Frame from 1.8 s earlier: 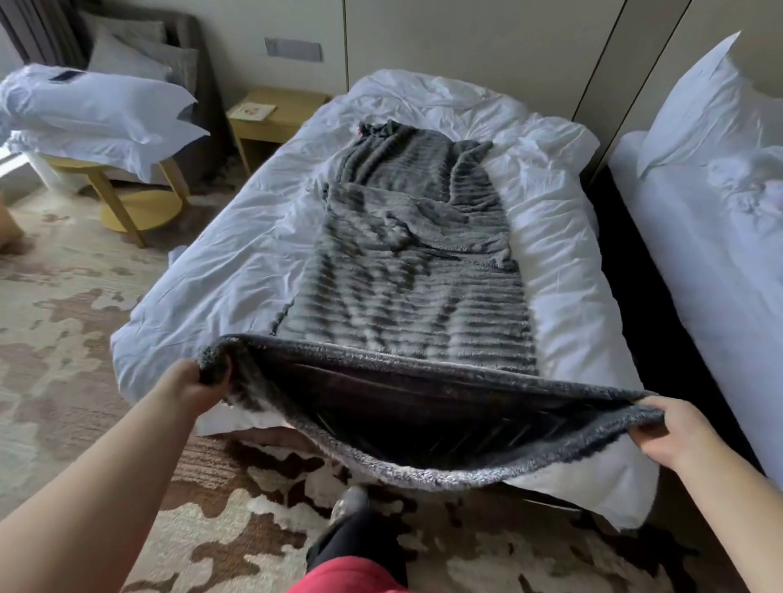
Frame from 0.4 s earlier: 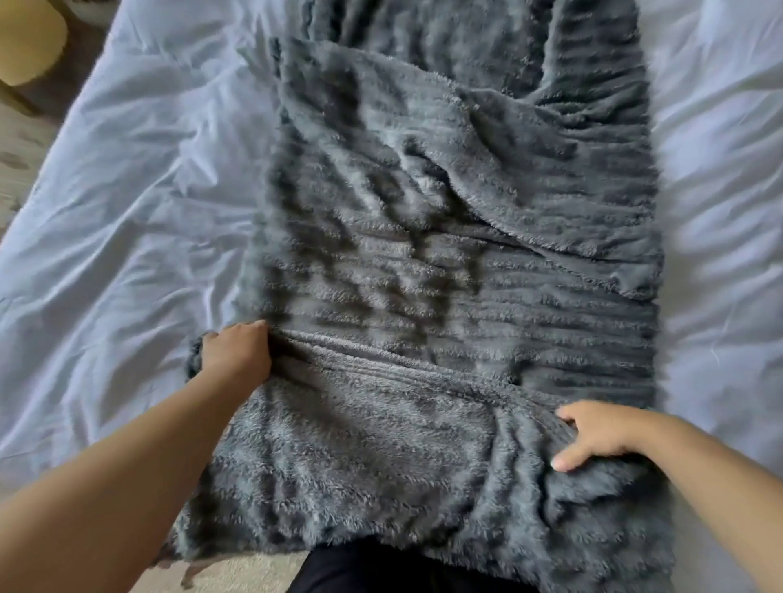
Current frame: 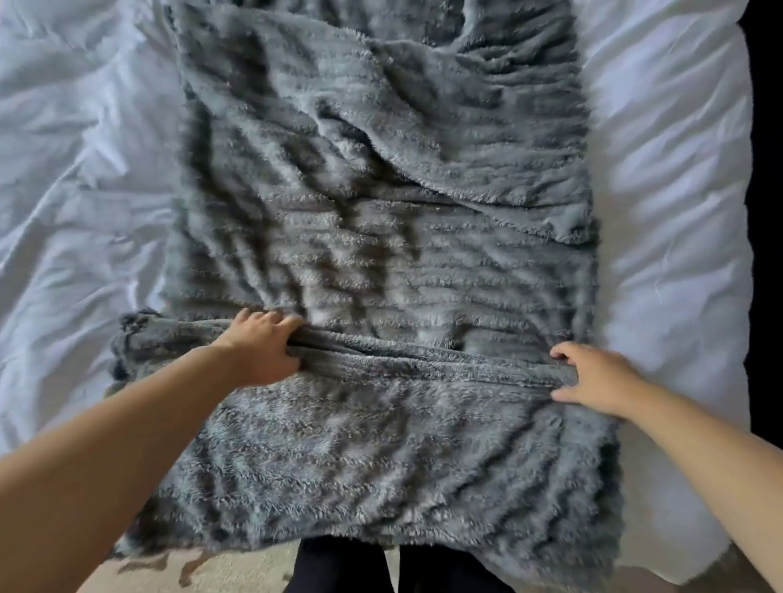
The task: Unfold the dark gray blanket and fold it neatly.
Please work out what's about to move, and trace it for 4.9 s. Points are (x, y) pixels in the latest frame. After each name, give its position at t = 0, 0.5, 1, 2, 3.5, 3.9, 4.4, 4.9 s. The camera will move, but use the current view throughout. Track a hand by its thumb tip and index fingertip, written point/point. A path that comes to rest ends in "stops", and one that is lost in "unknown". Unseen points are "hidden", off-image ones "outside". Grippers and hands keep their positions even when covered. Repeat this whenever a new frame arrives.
dark gray ribbed blanket: (391, 245) (392, 248) (409, 247) (385, 282) outside outside outside outside
left hand: (305, 355)/(306, 318) (302, 356)/(294, 365) (315, 310)/(302, 313) (196, 526)/(179, 485) outside outside outside outside
right hand: (544, 395)/(546, 358) (511, 410)/(511, 355) (508, 331)/(514, 337) (518, 555)/(521, 557) outside outside outside outside

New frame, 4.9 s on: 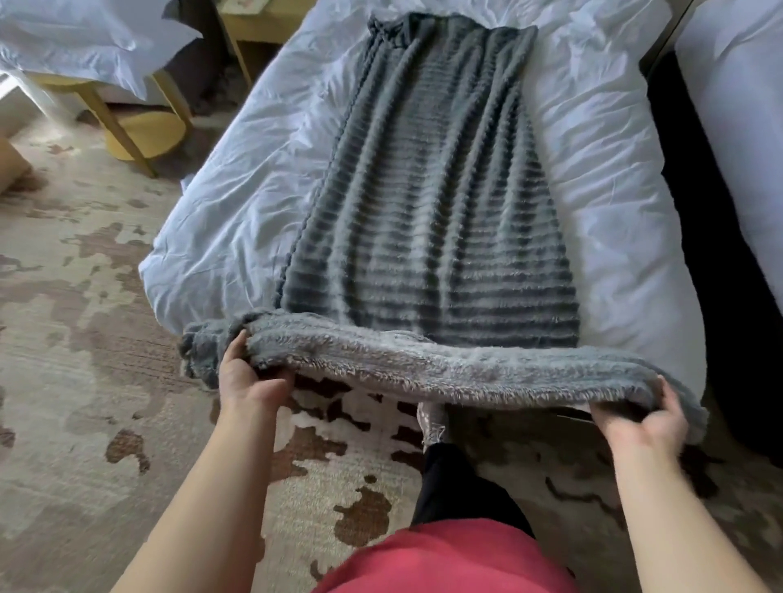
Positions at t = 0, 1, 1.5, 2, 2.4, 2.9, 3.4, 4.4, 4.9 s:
dark gray ribbed blanket: (434, 232) (444, 174) (397, 170) (377, 189) (405, 178) (433, 209) (459, 191) (432, 232) (436, 232)
left hand: (258, 323)/(266, 320) (317, 262)/(302, 267) (312, 273)/(293, 268) (291, 271)/(288, 279) (322, 238)/(323, 225) (495, 262)/(481, 249) (487, 240)/(480, 240) (319, 301)/(299, 306) (332, 288)/(345, 304)
right hand: (645, 370)/(629, 369) (512, 241)/(521, 252) (341, 204)/(346, 202) (323, 217)/(332, 216) (338, 203)/(348, 193) (552, 264)/(553, 254) (564, 235)/(566, 232) (504, 336)/(495, 354) (542, 323)/(532, 328)

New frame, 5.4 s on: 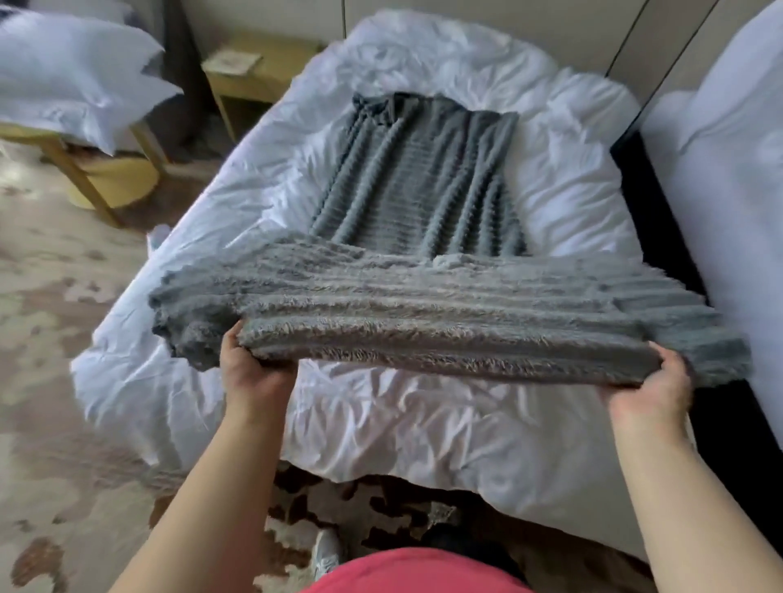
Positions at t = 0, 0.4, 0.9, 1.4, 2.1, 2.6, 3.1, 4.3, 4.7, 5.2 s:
dark gray ribbed blanket: (428, 263) (402, 365) (451, 516) (457, 481) (407, 287) (406, 275) (418, 262) (411, 262) (416, 267) (411, 301)
left hand: (254, 318)/(271, 299) (222, 430)/(236, 410) outside/(239, 587) (228, 570)/(250, 540) (299, 301)/(295, 304) (330, 336)/(321, 335) (335, 277)/(321, 269) (364, 269)/(356, 263) (378, 326)/(389, 328) (272, 389)/(289, 420)
right hand: (635, 337)/(635, 325) (594, 512)/(600, 509) outside (675, 568)/(680, 567) (526, 323)/(528, 328) (477, 361)/(484, 362) (517, 283)/(515, 286) (454, 275)/(456, 275) (486, 366)/(481, 373) (540, 399)/(522, 412)

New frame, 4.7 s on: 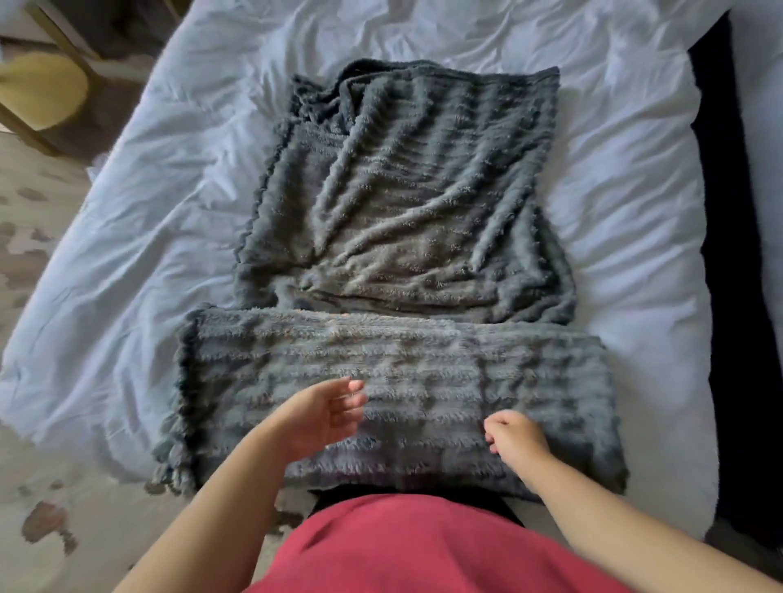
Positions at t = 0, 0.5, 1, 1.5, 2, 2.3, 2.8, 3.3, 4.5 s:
dark gray ribbed blanket: (404, 293) (398, 329) (390, 351) (386, 464) (400, 535) (400, 449) (408, 299) (422, 285) (408, 258)
left hand: (350, 381)/(364, 388) (220, 451)/(250, 465) (165, 423)/(196, 400) (132, 563)/(170, 532) outside (153, 506)/(180, 491) (295, 376)/(291, 355) (328, 319)/(319, 295) (299, 210)/(267, 193)
right hand: (489, 423)/(482, 433) (551, 458)/(527, 461) (597, 518)/(580, 493) outside outside (635, 579)/(625, 556) (525, 422)/(526, 418) (508, 305)/(511, 292) (377, 244)/(376, 221)

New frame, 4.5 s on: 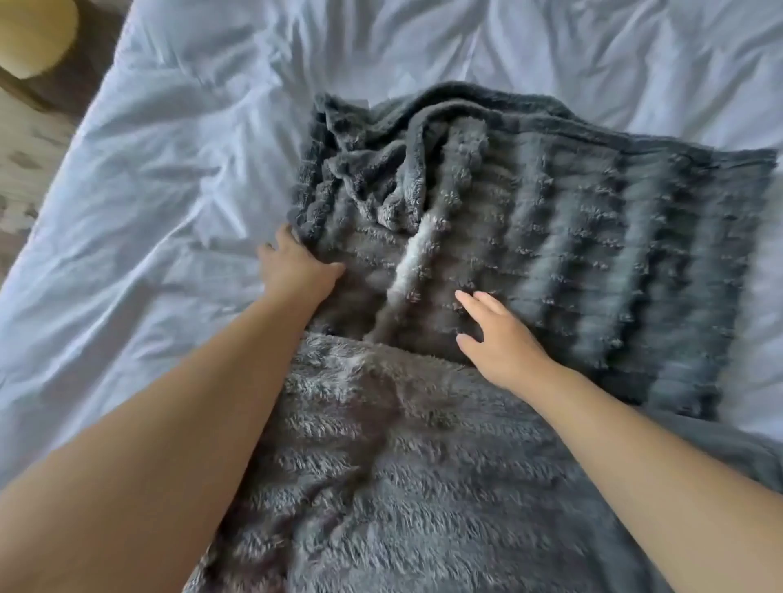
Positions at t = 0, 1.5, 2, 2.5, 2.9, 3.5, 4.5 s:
dark gray ribbed blanket: (502, 355) (516, 577) outside outside outside (477, 563) (493, 576)
left hand: (339, 265)/(292, 231) outside/(280, 518) outside outside outside outside outside
right hand: (456, 329)/(454, 286) (439, 569)/(411, 588) (457, 578)/(405, 556) outside outside (411, 446)/(449, 423) (494, 534)/(535, 501)

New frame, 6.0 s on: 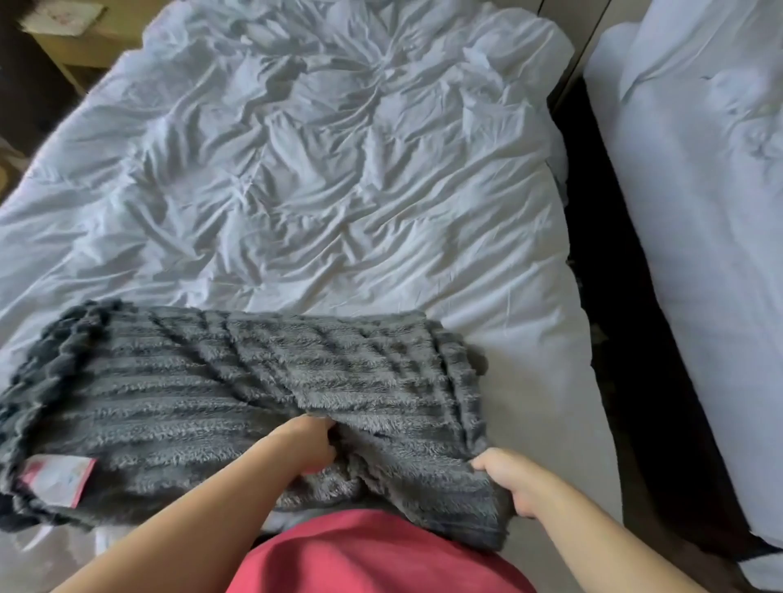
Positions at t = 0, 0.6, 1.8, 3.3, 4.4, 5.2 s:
dark gray ribbed blanket: (263, 410) (279, 385) (268, 393) (175, 387) (188, 416) (263, 398)
left hand: (332, 445)/(332, 429) (374, 345)/(379, 321) (241, 392)/(236, 366) (44, 398)/(27, 430) outside (137, 423)/(130, 391)
right hand: (466, 473)/(460, 479) (430, 290)/(439, 305) (310, 399)/(334, 366) (107, 363)/(104, 366) (124, 474)/(110, 483) (190, 410)/(201, 374)

